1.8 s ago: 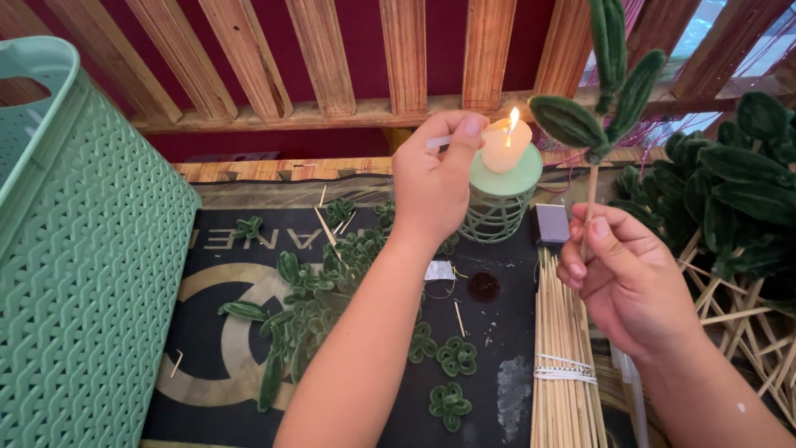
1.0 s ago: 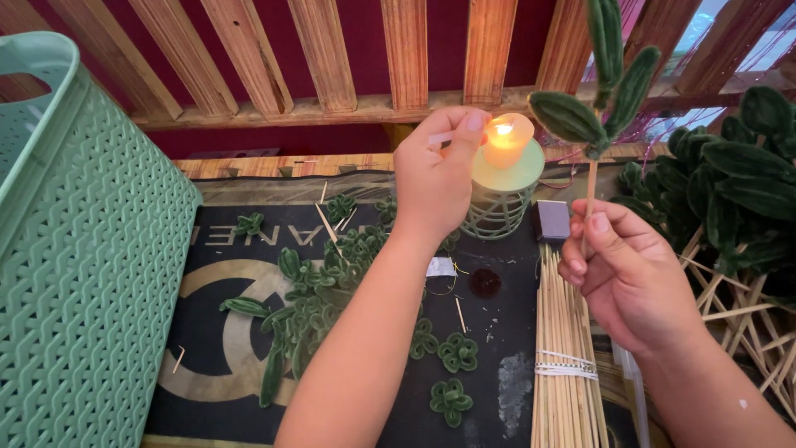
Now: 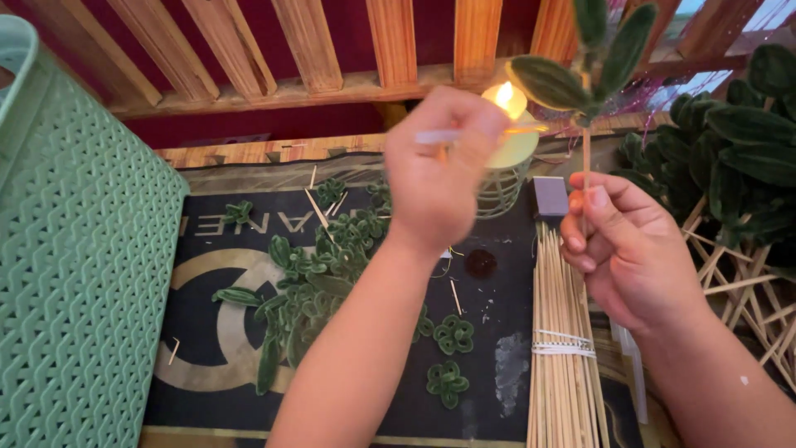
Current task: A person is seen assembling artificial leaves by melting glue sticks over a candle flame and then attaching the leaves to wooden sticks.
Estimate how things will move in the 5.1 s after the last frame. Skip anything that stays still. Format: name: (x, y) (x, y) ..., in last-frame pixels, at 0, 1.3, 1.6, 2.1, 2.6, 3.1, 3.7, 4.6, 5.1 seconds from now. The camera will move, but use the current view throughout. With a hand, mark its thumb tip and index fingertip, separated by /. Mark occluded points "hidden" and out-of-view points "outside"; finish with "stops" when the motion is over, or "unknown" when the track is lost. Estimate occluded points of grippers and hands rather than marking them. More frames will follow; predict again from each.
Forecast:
translucent glue stick: (475, 133) (554, 192) (547, 171) (547, 181) (354, 209) (252, 224) (294, 227) (250, 244) (406, 285)
wooden stick with green leaves: (586, 122) (588, 125) (592, 126) (591, 130) (528, 147) (484, 204) (460, 229) (413, 307) (437, 307)
green pipe-cleaner leaf: hidden hidden hidden hidden hidden hidden hidden (329, 252) (398, 286)
left hand: (490, 115)/(499, 132) (573, 172)/(579, 187) (579, 169)/(559, 154) (590, 176)/(561, 182) (577, 249)/(609, 242) (278, 228)/(246, 223) (320, 235)/(284, 222) (327, 253)/(269, 255) (404, 308)/(412, 310)
right hand: (593, 193)/(577, 184) (599, 200)/(593, 204) (602, 200)/(589, 203) (604, 204)/(603, 202) (574, 231)/(589, 213) (532, 252)/(518, 233) (510, 269)/(489, 254) (476, 317)/(456, 313) (481, 312)/(460, 306)

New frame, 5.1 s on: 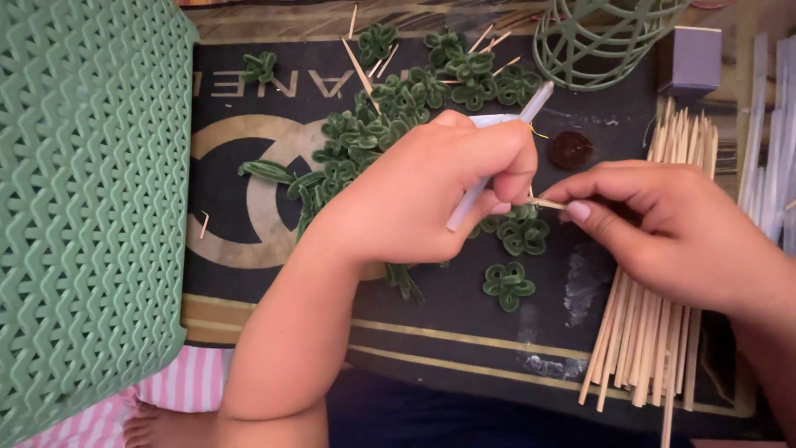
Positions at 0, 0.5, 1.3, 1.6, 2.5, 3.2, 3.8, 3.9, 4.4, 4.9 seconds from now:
translucent glue stick: (495, 164) (530, 139) (496, 135) (478, 133) outside outside outside outside outside outside
wooden stick with green leaves: (522, 199) (533, 191) (507, 205) (497, 205) outside outside outside outside outside outside
green pipe-cleaner leaf: (488, 163) (533, 201) (514, 203) (507, 202) outside outside outside outside outside outside
left hand: (485, 195)/(503, 197) (503, 184)/(529, 183) (536, 182)/(504, 155) (524, 179)/(487, 144) outside outside outside outside outside outside
right hand: (571, 209)/(542, 201) (552, 217)/(570, 198) (571, 204)/(610, 211) (568, 208)/(603, 209) outside outside outside outside outside outside

